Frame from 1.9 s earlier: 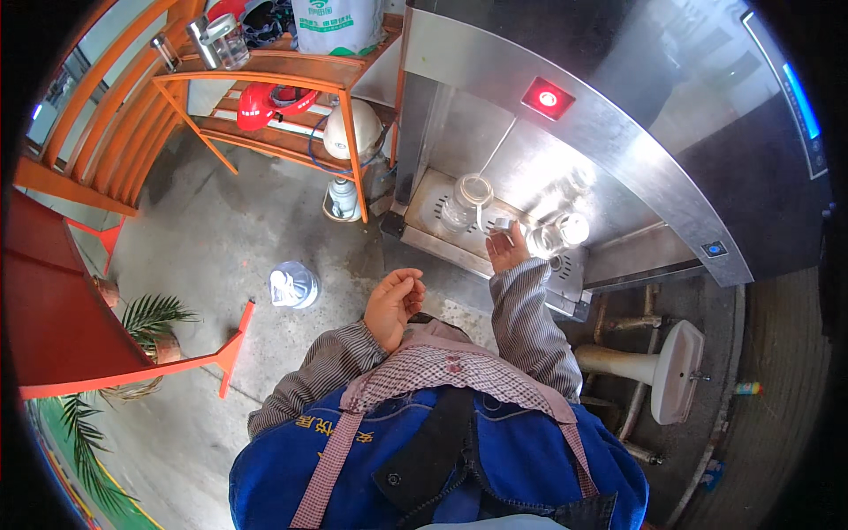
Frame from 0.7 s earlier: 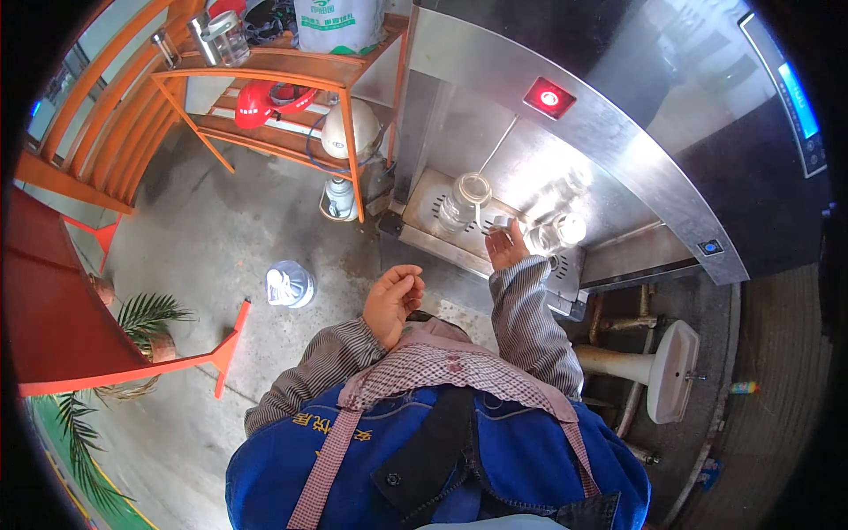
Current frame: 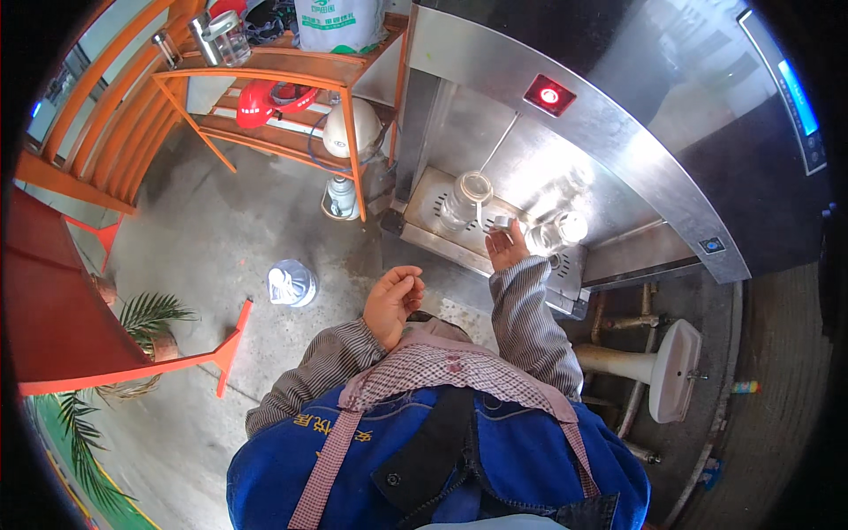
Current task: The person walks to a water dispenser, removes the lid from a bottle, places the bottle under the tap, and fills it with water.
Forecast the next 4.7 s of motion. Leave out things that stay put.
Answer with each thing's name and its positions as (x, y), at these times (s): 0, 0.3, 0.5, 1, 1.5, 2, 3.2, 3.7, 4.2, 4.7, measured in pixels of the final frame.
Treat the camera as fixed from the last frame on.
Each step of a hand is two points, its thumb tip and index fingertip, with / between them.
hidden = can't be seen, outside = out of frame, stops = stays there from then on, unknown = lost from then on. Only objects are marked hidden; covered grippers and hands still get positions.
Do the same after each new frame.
white bottle lid: (501, 223) (502, 224) (502, 224) (501, 225) (500, 225) (500, 226) (501, 222) (503, 221) (505, 222) (519, 205)
right hand: (517, 222)/(506, 225) (517, 222)/(506, 226) (517, 223)/(506, 227) (517, 225)/(506, 228) (516, 226)/(505, 227) (516, 225)/(507, 227) (517, 222)/(508, 226) (515, 220)/(507, 224) (514, 220)/(505, 225) (507, 208)/(511, 203)

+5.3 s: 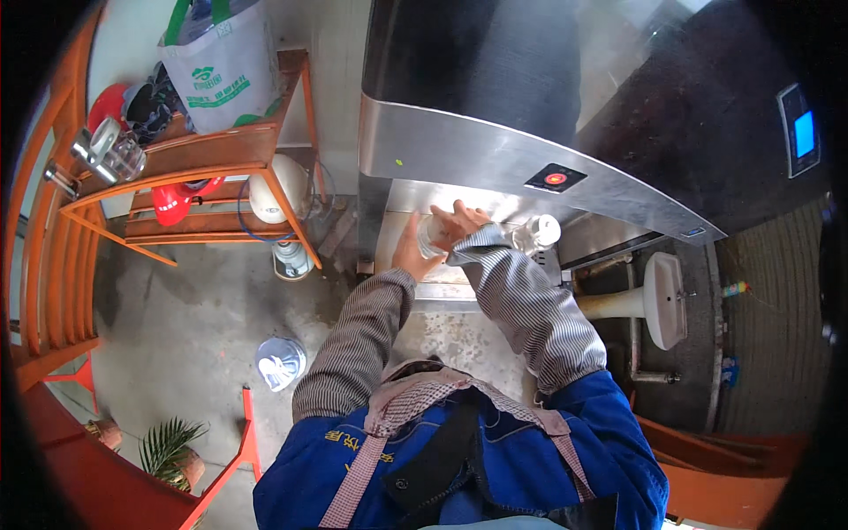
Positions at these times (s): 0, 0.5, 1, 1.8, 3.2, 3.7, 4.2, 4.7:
clear water bottle with strap: (432, 236) (435, 236) (438, 235) (556, 285) (571, 261) stops
white bottle lid: (444, 225) (444, 227) (448, 226) (570, 272) (586, 252) stops
clear water bottle with strap: (533, 236) (533, 236) (533, 236) (527, 243) (443, 265) (426, 279) (416, 293) (411, 283)
white bottle lid: (545, 229) (545, 229) (545, 229) (546, 231) (482, 254) (473, 273) (487, 254) (477, 247)
left hand: (440, 255)/(415, 214) (445, 258)/(429, 216) (444, 258)/(429, 217) (518, 271)/(502, 225) (457, 275)/(437, 239) (442, 295)/(425, 255) (428, 295)/(394, 268) (427, 285)/(386, 260)
right hand: (438, 247)/(436, 210) (448, 247)/(444, 208) (437, 239)/(450, 205) (561, 281)/(574, 265) (470, 251)/(477, 220) (471, 288)/(461, 253) (459, 257)/(482, 233) (454, 256)/(475, 233)

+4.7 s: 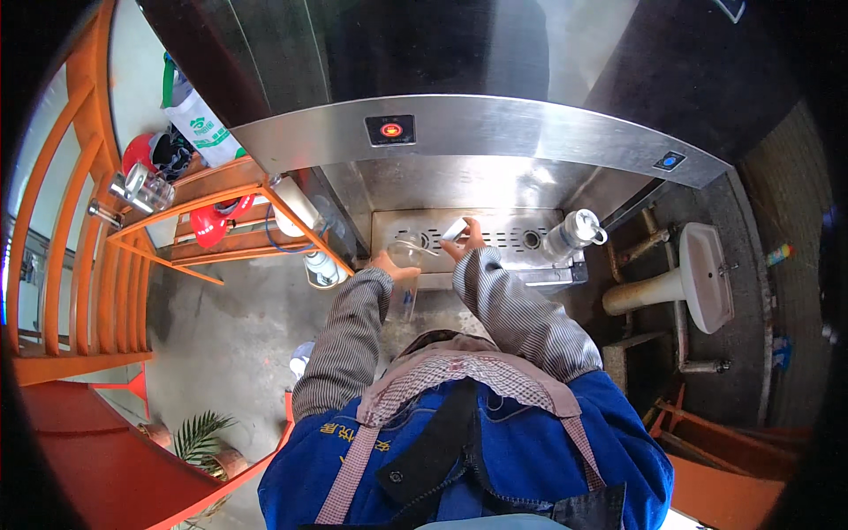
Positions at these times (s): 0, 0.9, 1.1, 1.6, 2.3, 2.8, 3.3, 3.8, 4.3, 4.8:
clear water bottle with strap: (404, 274) (415, 227) stops
white bottle lid: (454, 231) (473, 230) (472, 235) (468, 237) (482, 237) stops
left hand: (417, 274)/(383, 255) (419, 244)/(383, 213) (437, 237)/(401, 196) (427, 264)/(408, 224) (448, 345)/(449, 326) stops
right hand: (441, 243)/(463, 220) (460, 232)/(468, 227) (458, 232)/(466, 233) (456, 233)/(462, 235) (472, 231)/(476, 235) stops

